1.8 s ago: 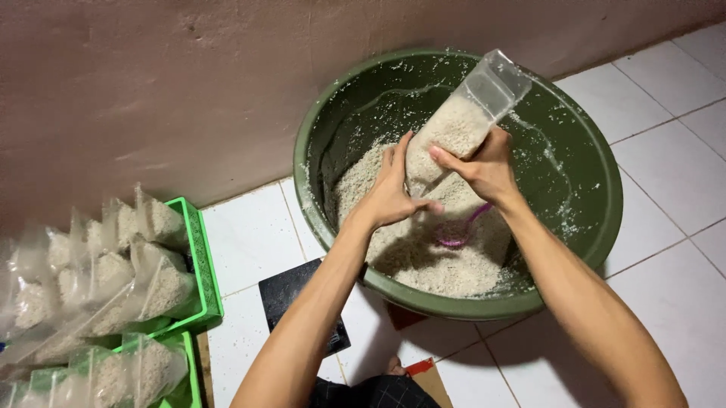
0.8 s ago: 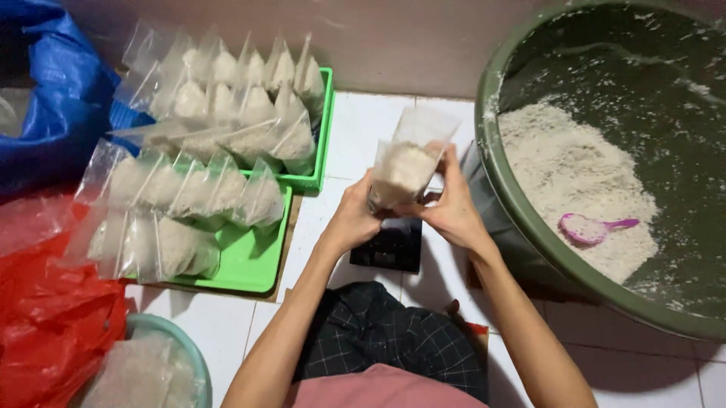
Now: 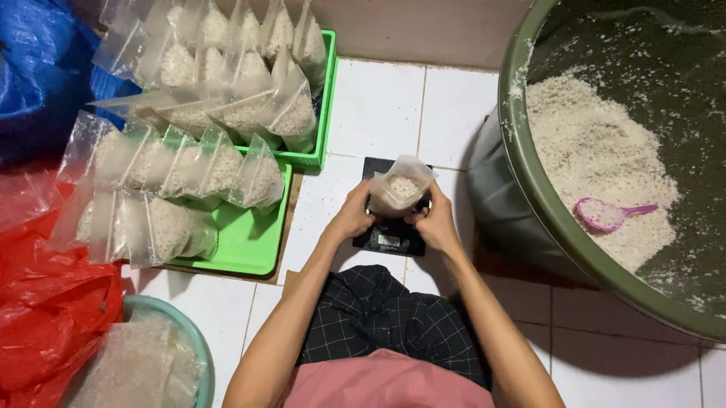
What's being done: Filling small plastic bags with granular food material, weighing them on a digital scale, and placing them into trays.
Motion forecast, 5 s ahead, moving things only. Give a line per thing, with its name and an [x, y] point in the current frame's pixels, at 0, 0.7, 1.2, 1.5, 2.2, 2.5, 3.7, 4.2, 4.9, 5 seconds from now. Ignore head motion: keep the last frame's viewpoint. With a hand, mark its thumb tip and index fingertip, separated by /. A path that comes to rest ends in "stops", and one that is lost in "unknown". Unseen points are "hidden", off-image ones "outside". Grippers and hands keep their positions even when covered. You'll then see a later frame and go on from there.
pink plastic scoop: [608, 214] [608, 214] [608, 214] [608, 214] [608, 214] [608, 214] [595, 167] [610, 177] [664, 154] [650, 153]
left hand: [374, 217]/[382, 182] [376, 222]/[385, 196] [366, 218]/[382, 187] [365, 215]/[383, 185] [507, 142]/[519, 134] [564, 183]/[625, 131] [557, 182]/[593, 144] [557, 177]/[596, 143] [592, 126]/[654, 88] [544, 119]/[578, 85]
right hand: [401, 218]/[412, 185] [415, 225]/[416, 197] [427, 228]/[428, 190] [430, 226]/[427, 191] [645, 154]/[649, 162] [645, 204]/[625, 186] [610, 169]/[619, 162] [640, 179]/[643, 188] [702, 173]/[691, 187] [693, 170]/[683, 188]

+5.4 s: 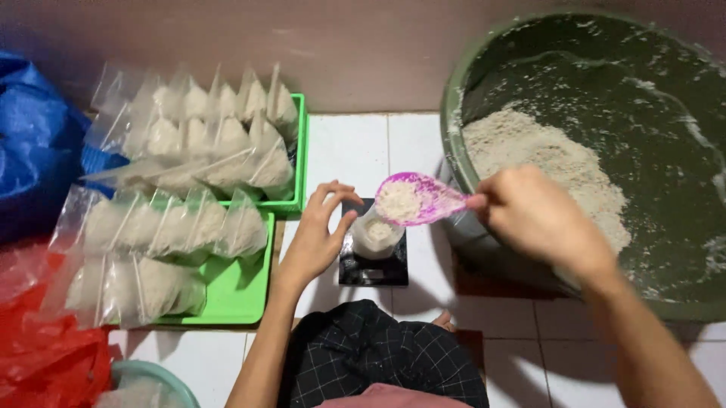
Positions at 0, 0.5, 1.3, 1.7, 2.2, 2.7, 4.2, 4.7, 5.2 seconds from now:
pink plastic scoop: [422, 199] [405, 211] [380, 192] [381, 189] [411, 203] [572, 154] [517, 165] [408, 196] [403, 199]
left hand: [358, 217]/[361, 208] [365, 244]/[370, 237] [363, 240]/[369, 224] [358, 243]/[372, 222] [351, 241]/[372, 222] [354, 237]/[371, 222] [348, 241]/[372, 222] [341, 244]/[363, 226] [347, 241]/[369, 224]
right hand: [480, 208]/[480, 220] [450, 227]/[457, 224] [391, 205]/[397, 217] [408, 201]/[411, 214] [454, 197]/[476, 215] [610, 156]/[632, 157] [569, 172]/[567, 188] [459, 190]/[463, 195] [450, 194]/[451, 198]

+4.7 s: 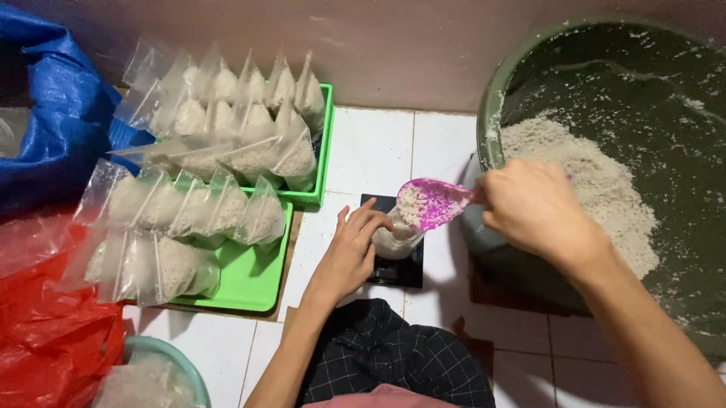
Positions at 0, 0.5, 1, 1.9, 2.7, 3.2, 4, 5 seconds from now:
clear plastic bag filled with grains: [396, 235] [397, 232] [397, 234] [418, 225] [418, 225] [418, 225] [396, 233] [397, 225]
pink plastic scoop: [438, 203] [431, 205] [453, 200] [575, 238] stops
left hand: [365, 246]/[390, 230] [370, 243]/[395, 228] [372, 240]/[397, 216] [660, 120]/[648, 86] outside/[688, 100] [617, 179]/[636, 130] [378, 227]/[381, 221] [376, 223]/[378, 221]
right hand: [494, 202]/[498, 208] [482, 205]/[482, 209] [517, 206]/[520, 208] outside outside outside [420, 226]/[420, 230] [422, 216]/[422, 226]

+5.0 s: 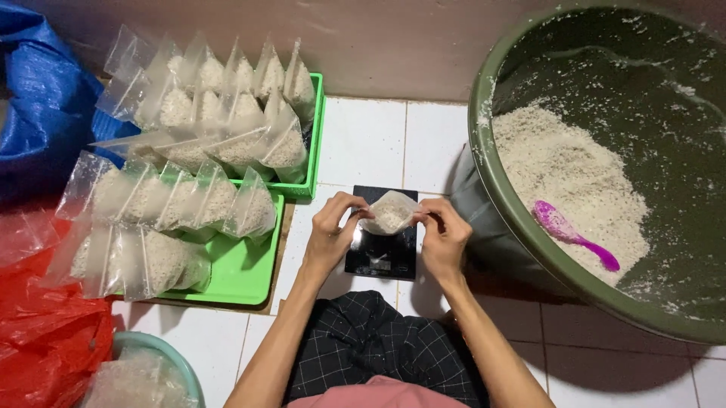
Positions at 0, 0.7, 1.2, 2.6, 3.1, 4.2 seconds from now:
left hand: [367, 213]/[369, 211] [362, 215]/[367, 209] [358, 215]/[365, 210] [379, 218]/[386, 199] [376, 214]/[385, 196] [366, 217]/[374, 195]
right hand: [414, 206]/[414, 216] [405, 208]/[405, 217] [400, 209]/[403, 210] [408, 208]/[399, 209] [411, 209]/[400, 210] [409, 211]/[406, 211]

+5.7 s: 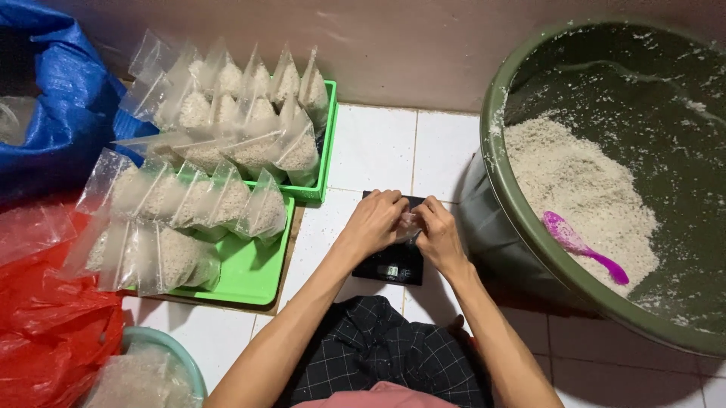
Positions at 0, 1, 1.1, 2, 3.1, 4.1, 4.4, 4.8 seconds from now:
clear plastic bag filled with grains: [407, 226] [229, 264] [208, 268] stops
empty clear plastic bag: [136, 379] [136, 379] [136, 379] [136, 379] [136, 379] outside outside [39, 370]
left hand: [394, 222]/[402, 209] [209, 267]/[217, 257] [184, 276]/[189, 259] [194, 249]/[184, 249] [240, 280]/[182, 290] outside outside outside
right hand: [416, 219]/[412, 217] [373, 275]/[371, 261] [370, 277]/[365, 262] [369, 277]/[366, 262] [372, 278]/[369, 266] [373, 285]/[369, 274] [373, 286]/[370, 274] [362, 276]/[357, 270]

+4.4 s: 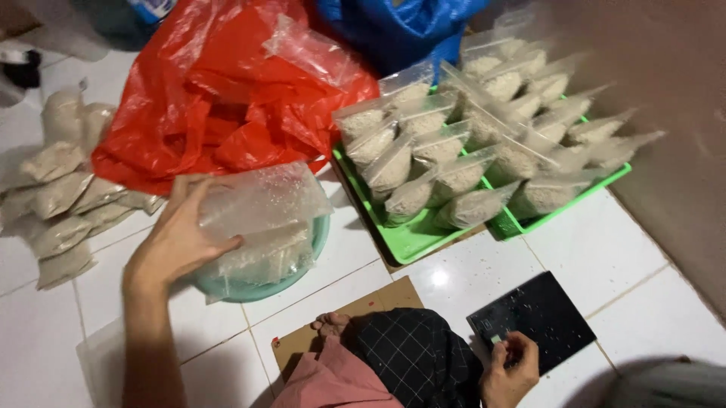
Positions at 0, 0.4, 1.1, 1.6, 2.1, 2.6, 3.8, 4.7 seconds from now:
empty clear plastic bag: [264, 201] [440, 218] [620, 339] [616, 346] [610, 336] [607, 358] outside [612, 407]
left hand: [241, 251]/[232, 184] [368, 263]/[350, 184] [600, 378]/[600, 338] [580, 368]/[583, 362] [580, 351]/[578, 341] outside/[636, 311] outside/[675, 396] outside/[689, 386]
right hand: [500, 349]/[508, 338] [526, 343]/[524, 334] [588, 401]/[597, 392] [572, 382]/[576, 373] [592, 384]/[584, 379] [568, 367]/[565, 345] [554, 374]/[607, 339] [546, 380]/[631, 345]

